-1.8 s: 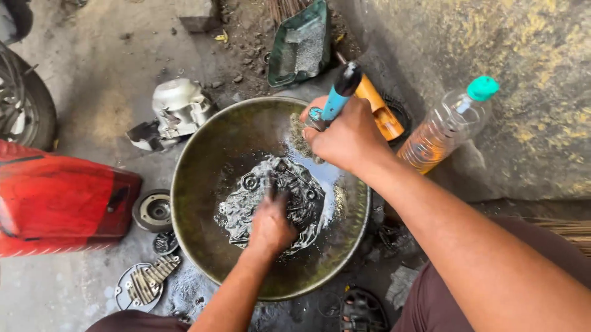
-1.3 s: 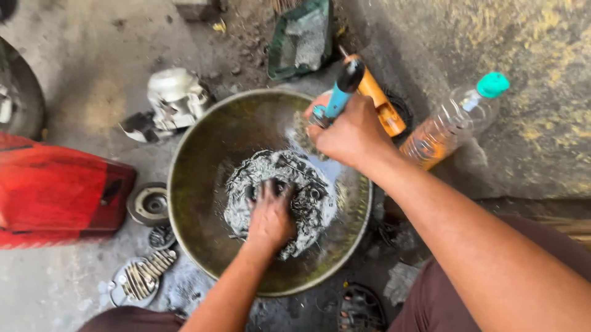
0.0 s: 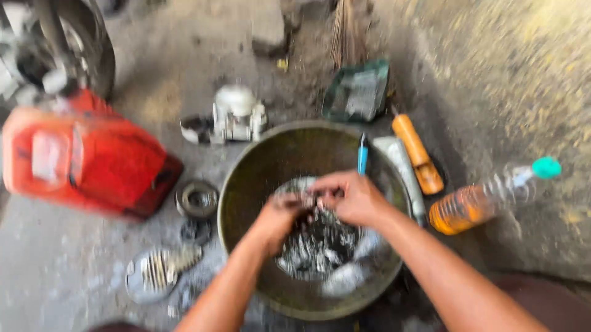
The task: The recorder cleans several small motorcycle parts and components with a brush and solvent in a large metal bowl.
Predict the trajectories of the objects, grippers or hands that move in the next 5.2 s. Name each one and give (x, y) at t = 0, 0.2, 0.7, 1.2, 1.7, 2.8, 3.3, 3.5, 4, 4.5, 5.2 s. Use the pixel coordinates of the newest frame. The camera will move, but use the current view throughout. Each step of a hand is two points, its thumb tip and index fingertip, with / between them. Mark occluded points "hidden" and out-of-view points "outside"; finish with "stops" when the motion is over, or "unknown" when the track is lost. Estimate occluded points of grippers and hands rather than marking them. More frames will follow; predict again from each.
thin metal pin: (310, 195) (304, 202) (334, 181) (347, 182) (352, 180) hidden hidden hidden hidden hidden hidden
bunch of small metal bolts and parts: (314, 238) (314, 238) (302, 234) (311, 243) (311, 246) (306, 245) (307, 246) (305, 232) (307, 223) stops
left hand: (308, 203)/(313, 204) (305, 206)/(308, 211) (282, 239)/(289, 217) (291, 259)/(299, 245) (293, 263)/(298, 251) (302, 239)/(301, 219) (300, 230)/(289, 198) (328, 254)/(313, 211) (298, 222)/(298, 215) (314, 228)/(304, 198) (312, 231)/(327, 198)
right hand: (322, 203)/(313, 189) (312, 206)/(307, 196) (348, 180)/(352, 171) (362, 179)/(365, 171) (365, 178)/(368, 169) (310, 233)/(312, 221) (416, 172)/(420, 161) (426, 174)/(435, 153) (410, 177)/(418, 160) (411, 173)/(420, 155) (399, 175)/(408, 157)

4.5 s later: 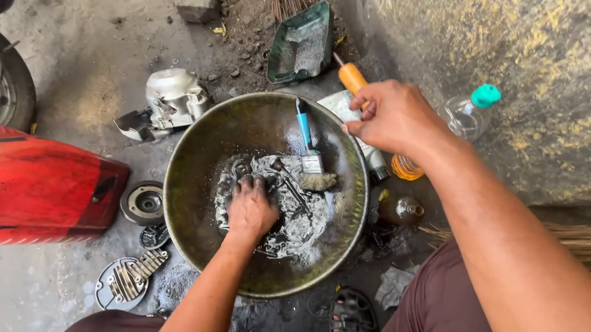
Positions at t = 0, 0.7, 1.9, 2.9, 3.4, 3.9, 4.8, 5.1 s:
bunch of small metal bolts and parts: (270, 196) (267, 198) (268, 196) (255, 206) (266, 200) (268, 190) (268, 196) (274, 204)
left hand: (275, 203)/(260, 175) (274, 206)/(285, 169) (264, 190)/(256, 190) (251, 202)/(247, 177) (263, 209)/(262, 173) (271, 204)/(264, 169) (305, 221)/(296, 171) (272, 202)/(275, 164)
right hand: (349, 131)/(357, 109) (336, 135)/(346, 112) (332, 140)/(341, 119) (328, 142)/(337, 123) (328, 142)/(337, 122) (334, 143)/(341, 125) (328, 146)/(335, 127) (332, 147)/(340, 130)

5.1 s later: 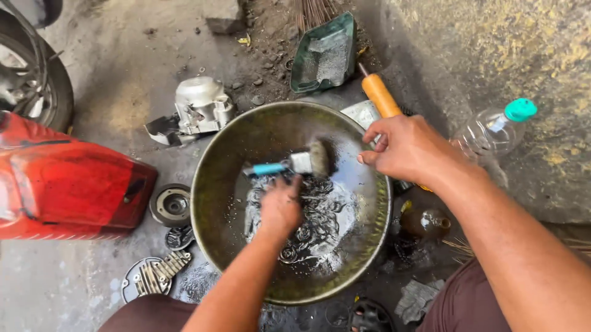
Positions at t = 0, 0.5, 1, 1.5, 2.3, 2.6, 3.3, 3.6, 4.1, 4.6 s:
left hand: (294, 210)/(297, 172) (295, 209)/(303, 186) (303, 227)/(302, 195) (300, 228)/(293, 195) (296, 215)/(286, 183) (311, 229)/(300, 186) (293, 207)/(279, 173) (300, 222)/(304, 185) (289, 223)/(294, 184) (282, 220)/(286, 188)
right hand: (360, 159)/(367, 142) (359, 159)/(367, 141) (350, 169)/(358, 150) (342, 172)/(349, 152) (352, 169)/(358, 151) (350, 171)/(357, 152) (351, 174)/(358, 155) (348, 178)/(355, 158) (353, 178)/(359, 159) (346, 182)/(351, 164)

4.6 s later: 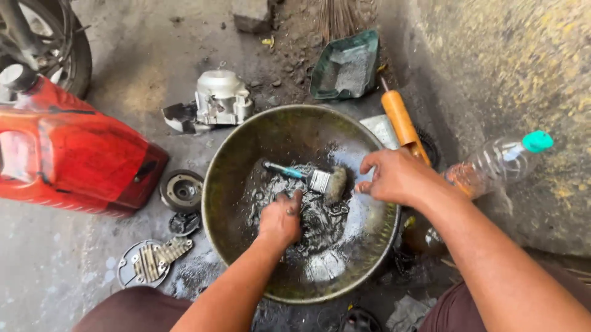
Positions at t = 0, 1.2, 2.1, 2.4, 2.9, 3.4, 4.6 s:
blue-handled paintbrush: (307, 177) (307, 177) (307, 177) (307, 177) (331, 183) (326, 148) (284, 160)
left hand: (287, 219)/(294, 188) (307, 217)/(310, 185) (301, 220)/(294, 177) (315, 217)/(308, 181) (319, 217)/(326, 204) (310, 224)/(306, 195) (297, 233)/(281, 190)
right hand: (360, 188)/(366, 171) (364, 191)/(372, 173) (363, 191)/(369, 173) (367, 190)/(373, 173) (349, 204)/(352, 176) (356, 160)/(359, 152) (320, 233)/(312, 190)

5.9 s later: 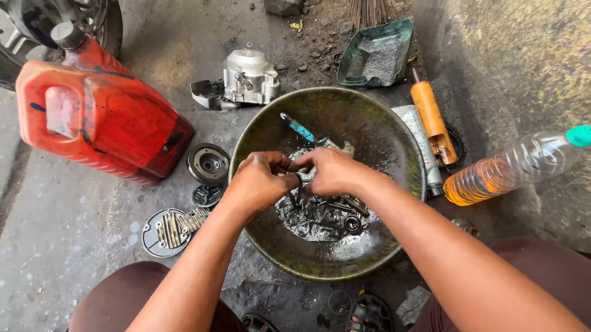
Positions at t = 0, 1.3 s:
left hand: (293, 182)/(285, 172) (300, 194)/(297, 180)
right hand: (315, 188)/(302, 165) (338, 209)/(331, 172)

